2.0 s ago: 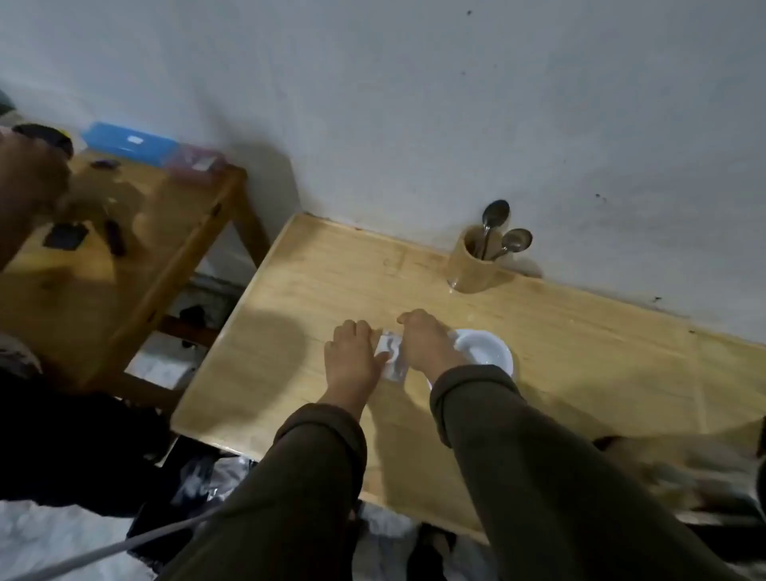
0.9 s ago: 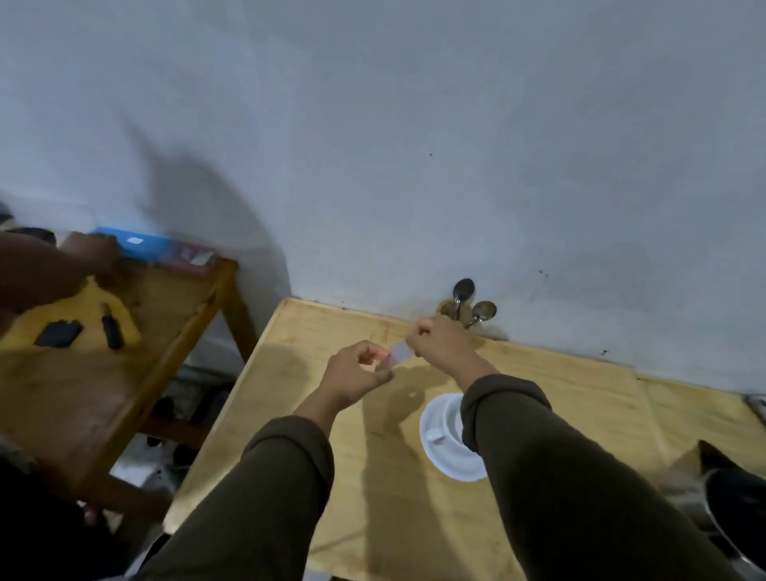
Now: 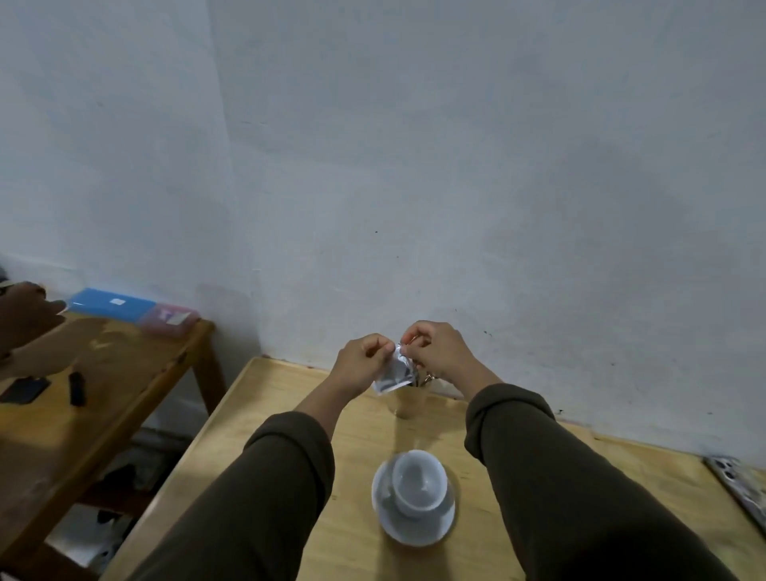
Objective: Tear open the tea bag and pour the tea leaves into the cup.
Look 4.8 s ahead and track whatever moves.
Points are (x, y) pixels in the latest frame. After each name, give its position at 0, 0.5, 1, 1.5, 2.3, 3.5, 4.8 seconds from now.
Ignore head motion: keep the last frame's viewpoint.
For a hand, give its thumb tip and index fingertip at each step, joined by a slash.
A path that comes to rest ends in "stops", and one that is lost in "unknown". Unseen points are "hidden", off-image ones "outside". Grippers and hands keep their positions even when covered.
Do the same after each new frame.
silver foil tea sachet: (395, 371) (419, 379) (405, 371) (402, 374) (418, 482) (420, 464) (364, 454)
left hand: (390, 344)/(394, 354) (414, 354)/(422, 364) (397, 347)/(411, 358) (392, 353)/(399, 361) (420, 456)/(409, 466) (429, 438)/(424, 458) (351, 462)/(354, 462)
right hand: (404, 351)/(405, 349) (428, 352)/(424, 355) (417, 351)/(416, 356) (424, 370)/(422, 374) (425, 493)/(421, 461) (437, 471)/(439, 476) (365, 466)/(362, 462)

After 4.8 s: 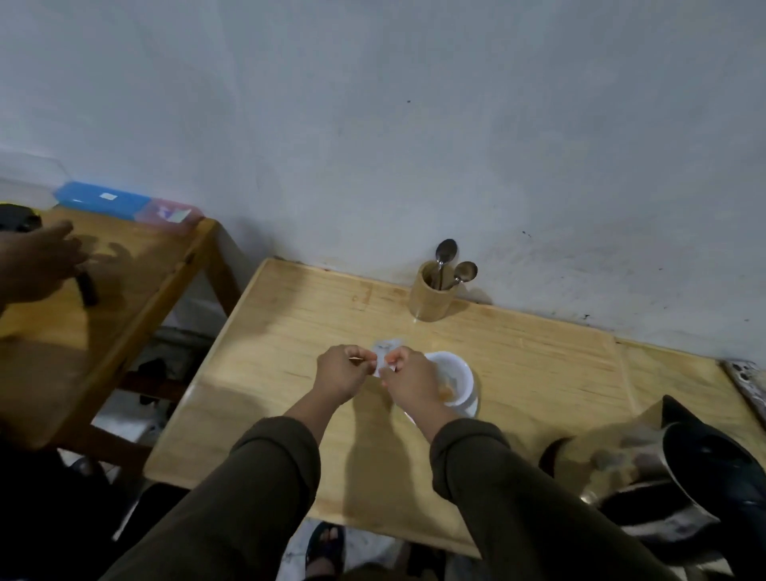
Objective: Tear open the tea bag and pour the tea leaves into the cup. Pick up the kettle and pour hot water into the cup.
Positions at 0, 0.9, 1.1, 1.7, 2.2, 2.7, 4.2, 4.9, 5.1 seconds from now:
silver foil tea sachet: (385, 355) (376, 379) (369, 382) stops
steel electric kettle with black handle: (664, 485) (664, 485) (664, 485) (664, 485) (655, 491) (596, 442) (577, 444) stops
left hand: (373, 362)/(375, 362) (379, 395)/(375, 386) (402, 415)/(378, 398) (435, 426)/(423, 422) (451, 446)/(420, 407) (458, 447)/(407, 407) (447, 447)/(402, 407) stops
right hand: (387, 366)/(384, 362) (409, 370)/(406, 371) (488, 383)/(481, 370) (710, 546)/(722, 506) (723, 553)/(735, 558) (651, 433)/(657, 419) (565, 388)/(570, 370) stops

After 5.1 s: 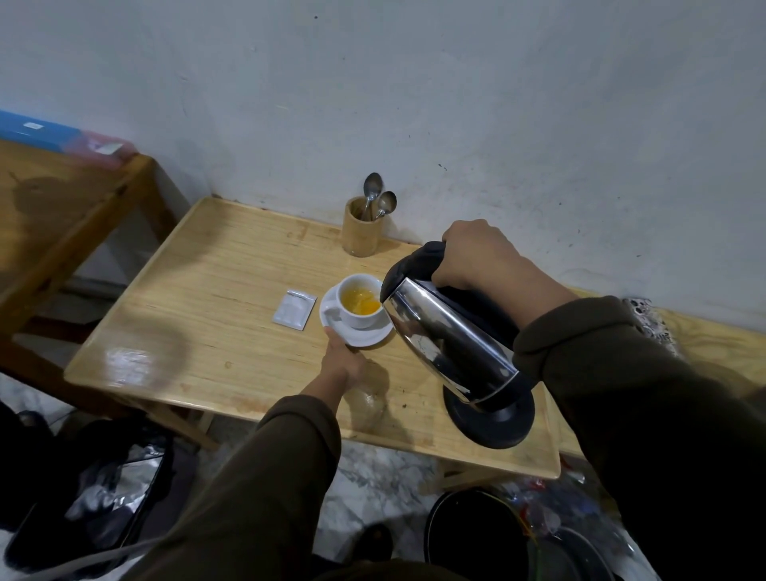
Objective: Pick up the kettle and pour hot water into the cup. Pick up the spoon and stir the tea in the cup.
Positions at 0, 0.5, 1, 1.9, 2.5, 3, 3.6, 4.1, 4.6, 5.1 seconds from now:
steel electric kettle with black handle: (456, 329) (459, 334) (509, 354) (525, 381) (548, 355) stops
metal spoon: (379, 213) (379, 213) (379, 213) (379, 213) (379, 213) (379, 213) (379, 209) (389, 173) (376, 287) (373, 306)
left hand: (361, 354)/(323, 323) (367, 355)/(324, 321) (372, 352)/(336, 321) (363, 347)/(330, 327) (352, 340)/(345, 330) (333, 326)/(323, 320) (328, 308)/(325, 317) (331, 298)/(330, 318) (331, 305)/(330, 329) (333, 306)/(329, 325)
right hand: (441, 273)/(446, 257) (468, 293)/(486, 288) (553, 360)/(563, 365) (556, 413)/(585, 411) (430, 325)/(431, 315) (379, 251)/(381, 249) (386, 206)/(383, 208) (399, 159)/(397, 162) (370, 303)/(377, 299) (380, 297)/(384, 292)

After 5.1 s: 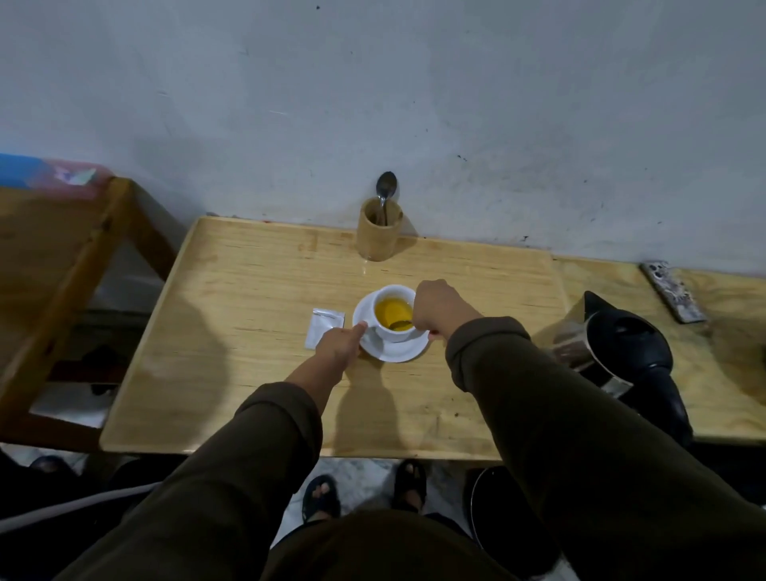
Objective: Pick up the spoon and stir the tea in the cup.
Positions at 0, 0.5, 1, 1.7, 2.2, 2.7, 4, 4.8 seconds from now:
metal spoon: (414, 321) (411, 301) (407, 307) (413, 303) (408, 305) (402, 305) (401, 294) (402, 304)
right hand: (421, 312)/(422, 304) (422, 285)/(426, 286) (407, 280)/(406, 292) (420, 281)/(414, 288) (413, 282)/(404, 290) (409, 285)/(399, 293) (407, 283)/(395, 287) (406, 284)/(397, 294)

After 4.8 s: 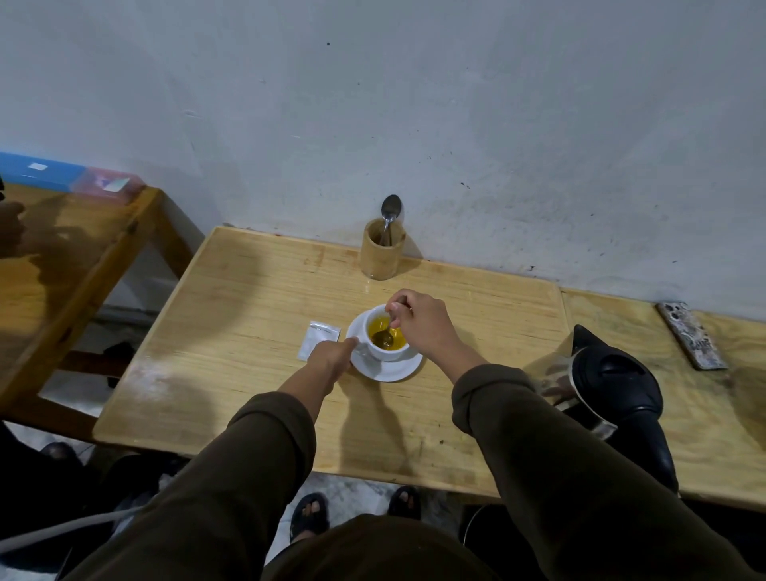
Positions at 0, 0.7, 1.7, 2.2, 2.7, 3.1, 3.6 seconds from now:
metal spoon: (391, 323) (389, 329) (398, 365) (417, 383) (438, 368) stops
right hand: (396, 304)/(386, 313) (394, 313)/(389, 317) (398, 376)/(404, 375) (420, 417)/(421, 409) (439, 397)/(439, 391) (437, 382)/(441, 400) (439, 382)/(444, 400)

